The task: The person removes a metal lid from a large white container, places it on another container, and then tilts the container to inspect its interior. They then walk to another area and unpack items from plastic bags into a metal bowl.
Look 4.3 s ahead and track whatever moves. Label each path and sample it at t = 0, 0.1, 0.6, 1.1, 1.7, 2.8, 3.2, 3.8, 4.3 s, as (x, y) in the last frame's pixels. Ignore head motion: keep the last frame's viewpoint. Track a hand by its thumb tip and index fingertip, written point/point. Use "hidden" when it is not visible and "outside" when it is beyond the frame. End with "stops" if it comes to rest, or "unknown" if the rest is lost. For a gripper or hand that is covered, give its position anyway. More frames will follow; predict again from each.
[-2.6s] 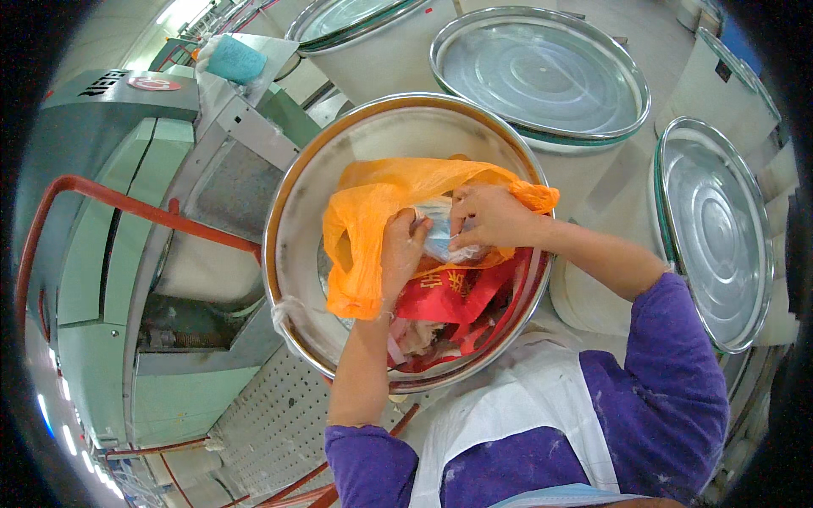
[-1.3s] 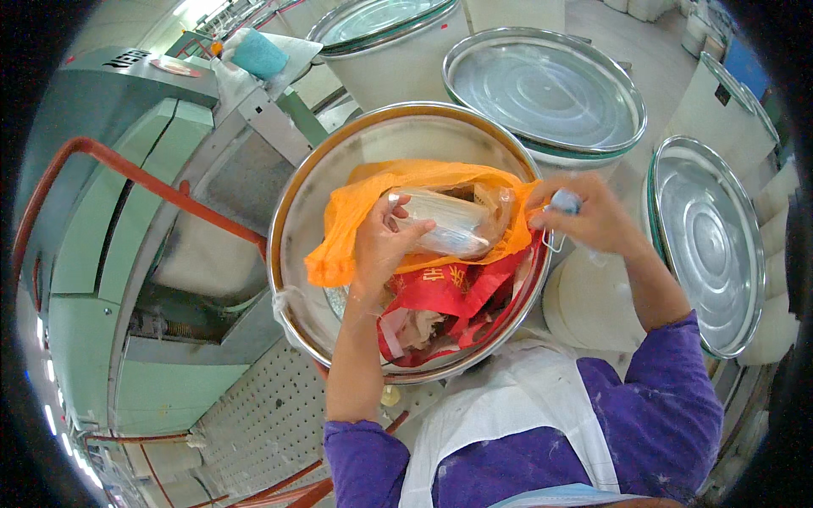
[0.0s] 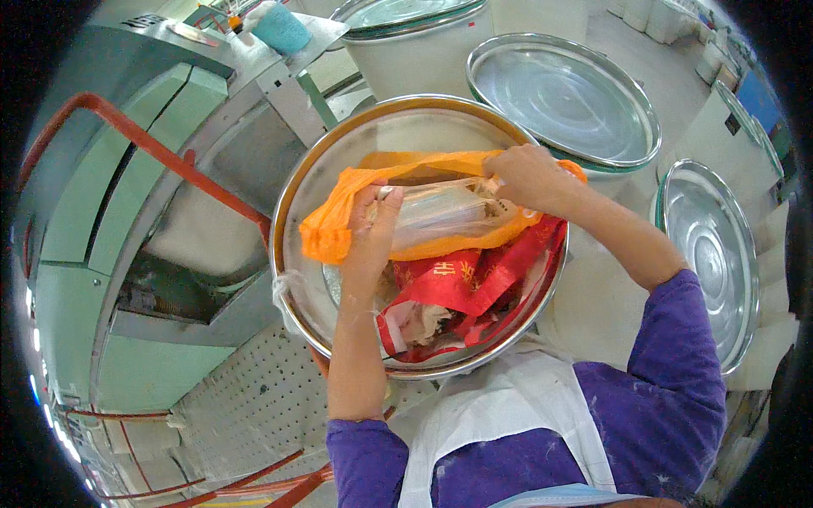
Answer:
orange plastic bag: (426, 203) (423, 203) (421, 202) (414, 207) (415, 205) (419, 206) (429, 201) (449, 197) (443, 196)
clear plastic bag of masks: (442, 212) (441, 211) (456, 217) (455, 235) (459, 230) (469, 218) (478, 214) stops
blue face mask: hidden hidden (517, 182) (537, 180) (538, 187) (546, 182) (562, 178) (672, 196) (565, 209)
left hand: (396, 191)/(390, 184) (400, 191)/(395, 181) (451, 232)/(437, 206) (435, 203)/(437, 208) (429, 200)/(433, 212) (434, 236)/(418, 233) (457, 273)/(438, 265) (412, 253)/(369, 202) (437, 242)/(435, 208)
right hand: (496, 193)/(493, 178) (510, 193)/(511, 180) (497, 199)/(478, 181) (443, 199)/(429, 193) (447, 202)/(446, 195) (446, 179)/(449, 172) (470, 183)/(474, 173) (624, 134)/(617, 119) (548, 227)/(539, 201)

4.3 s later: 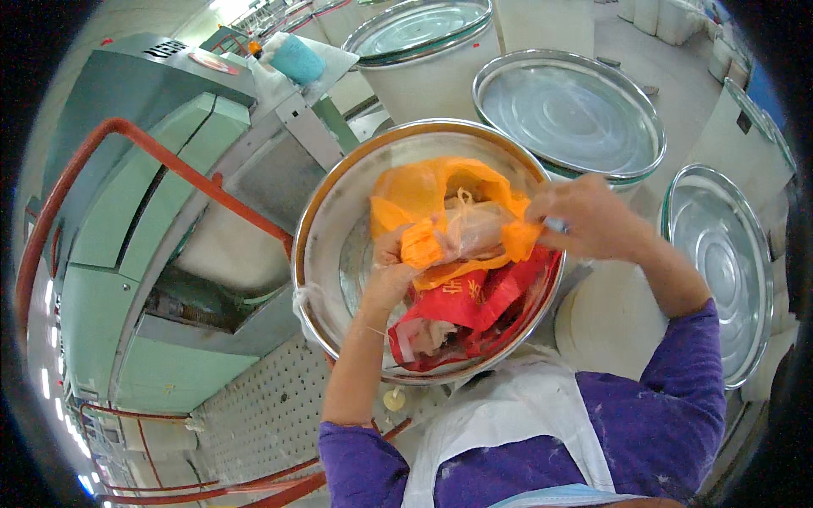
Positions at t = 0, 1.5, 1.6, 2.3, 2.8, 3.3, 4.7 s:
orange plastic bag: (445, 216) (423, 226) (424, 225) (430, 220) (444, 211) (445, 205) hidden
blue face mask: (555, 225) (510, 249) (483, 238) (510, 232) (536, 150) hidden outside
left hand: (439, 258)/(438, 227) (418, 231)/(424, 221) (420, 234)/(427, 223) (438, 251)/(438, 243) (432, 303)/(437, 293) (477, 328)/(465, 314) outside
right hand: (539, 242)/(530, 217) (453, 225)/(463, 227) (454, 249)/(462, 242) (436, 219)/(440, 217) (474, 158)/(476, 152) (468, 153)/(461, 143) outside

